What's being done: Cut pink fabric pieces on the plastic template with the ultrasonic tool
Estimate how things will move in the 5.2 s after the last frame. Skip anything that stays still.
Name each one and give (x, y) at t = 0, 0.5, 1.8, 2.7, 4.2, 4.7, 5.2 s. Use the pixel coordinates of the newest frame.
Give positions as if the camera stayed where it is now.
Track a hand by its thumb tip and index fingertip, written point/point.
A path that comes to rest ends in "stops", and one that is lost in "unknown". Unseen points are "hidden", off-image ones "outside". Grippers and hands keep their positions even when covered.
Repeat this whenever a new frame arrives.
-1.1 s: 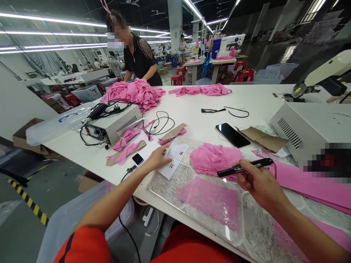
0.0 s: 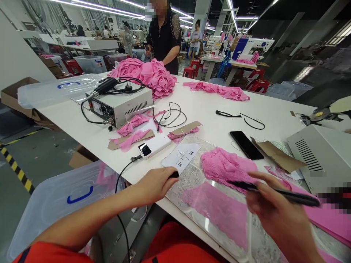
black marker pen: (274, 193) (207, 159) (213, 175) (218, 201) (224, 135) (216, 132) (220, 132)
white paper slip: (182, 157) (183, 157) (179, 156) (178, 159) (197, 144) stops
left hand: (175, 180)/(175, 180) (181, 179)/(181, 176) (187, 179)/(188, 173) (206, 207)/(202, 211) (186, 146)/(191, 149) (191, 145)/(192, 148) (188, 149)/(193, 146)
right hand: (258, 179)/(252, 177) (199, 157)/(199, 156) (204, 172)/(203, 173) (209, 200)/(205, 198) (232, 140)/(220, 134) (220, 138)/(210, 134) (213, 154)/(206, 153)

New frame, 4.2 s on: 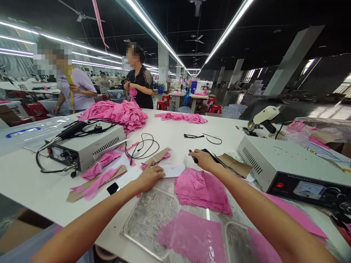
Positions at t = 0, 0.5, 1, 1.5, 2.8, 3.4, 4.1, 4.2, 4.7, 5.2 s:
black marker pen: (194, 156) (187, 154) (191, 154) stops
pink fabric piece: hidden hidden hidden hidden (272, 202) (275, 202) (294, 209) (294, 216) outside outside
pink fabric piece: hidden hidden hidden hidden hidden hidden hidden hidden (283, 262) outside
left hand: (160, 175)/(166, 177) (165, 173)/(167, 176) (164, 177)/(169, 173) (166, 173)/(170, 168) (253, 205)/(259, 204) (256, 198)/(256, 203) (276, 211)/(275, 216) (277, 225)/(277, 232) outside outside
right hand: (199, 160)/(189, 156) (190, 160)/(182, 157) (185, 177)/(181, 178) (187, 179)/(182, 180) (288, 216)/(282, 210) (289, 213)/(282, 211) (319, 233)/(305, 226) (329, 248)/(313, 240) outside outside

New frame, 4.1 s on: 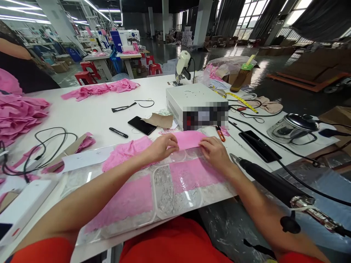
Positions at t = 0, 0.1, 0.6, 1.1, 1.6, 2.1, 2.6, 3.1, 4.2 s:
pink fabric piece: (189, 140) (189, 145) (197, 169) (200, 171) (188, 167) (195, 174) (191, 173) (142, 196) (139, 200)
pink fabric piece: hidden hidden (196, 172) (198, 173) (184, 168) (181, 166) (209, 171) stops
left hand: (178, 148)/(179, 152) (178, 157)/(180, 161) (183, 182)/(182, 186) (191, 181)/(188, 183) (215, 176)/(213, 177) (213, 170)/(214, 175) (193, 158)/(193, 154) (117, 196)/(126, 187) (113, 219)/(124, 205)
right hand: (202, 146)/(197, 146) (205, 152)/(200, 152) (220, 175)/(214, 172) (222, 178)/(216, 176) (223, 178)/(217, 177) (227, 178)/(223, 175) (196, 174)/(197, 178) (156, 195)/(149, 200) (168, 196)/(158, 195)

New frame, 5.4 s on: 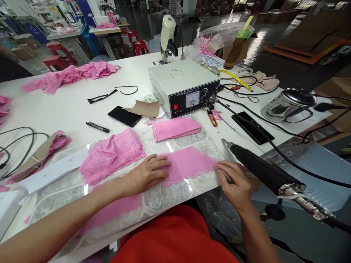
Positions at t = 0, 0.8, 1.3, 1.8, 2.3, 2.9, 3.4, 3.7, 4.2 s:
black ultrasonic cutting tool: (262, 169) (262, 169) (265, 169) (318, 178) (307, 179) (309, 179) (312, 184) (289, 182) hidden
left hand: (164, 179)/(169, 178) (167, 175)/(176, 174) (198, 174)/(207, 167) (197, 175)/(207, 167) (197, 175)/(206, 168) (197, 175)/(206, 168) (199, 178)/(209, 168) (185, 170)/(195, 170) (159, 184)/(172, 179)
right hand: (220, 170)/(215, 167) (222, 169)/(217, 165) (240, 161)/(266, 151) (326, 172)/(298, 155) (304, 173)/(282, 163) (298, 172)/(279, 164) (309, 176)/(288, 165) (305, 180)/(283, 169) unknown

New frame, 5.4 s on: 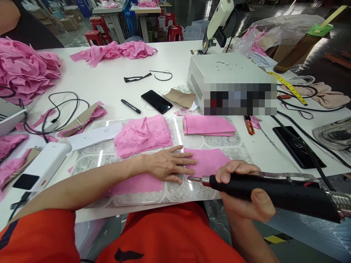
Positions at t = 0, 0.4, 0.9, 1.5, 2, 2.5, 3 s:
black ultrasonic cutting tool: (269, 195) (268, 195) (263, 195) (229, 194) (216, 202) (209, 202) (203, 201)
left hand: (181, 185)/(194, 174) (181, 185)/(194, 175) (182, 185)/(194, 176) (142, 189)/(154, 182) (145, 197)/(157, 184) (145, 199)/(157, 184) (141, 196)/(154, 183)
right hand: (257, 190)/(239, 173) (256, 191)/(239, 173) (248, 188)/(235, 178) (237, 197)/(222, 178) (215, 203)/(201, 184) (205, 202)/(192, 184) (199, 202)/(188, 188)

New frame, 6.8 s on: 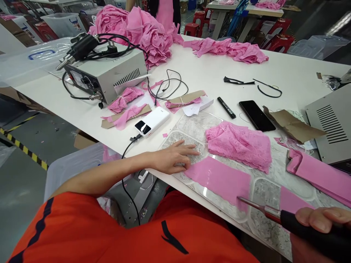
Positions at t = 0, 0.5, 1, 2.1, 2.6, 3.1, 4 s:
black ultrasonic cutting tool: hidden hidden hidden hidden hidden (295, 218) (263, 199)
left hand: (186, 169)/(185, 172) (186, 171)/(185, 172) (200, 170)/(205, 171) (210, 175)/(218, 177) (193, 168)/(200, 166) (192, 172)/(201, 168) (193, 173)/(202, 168)

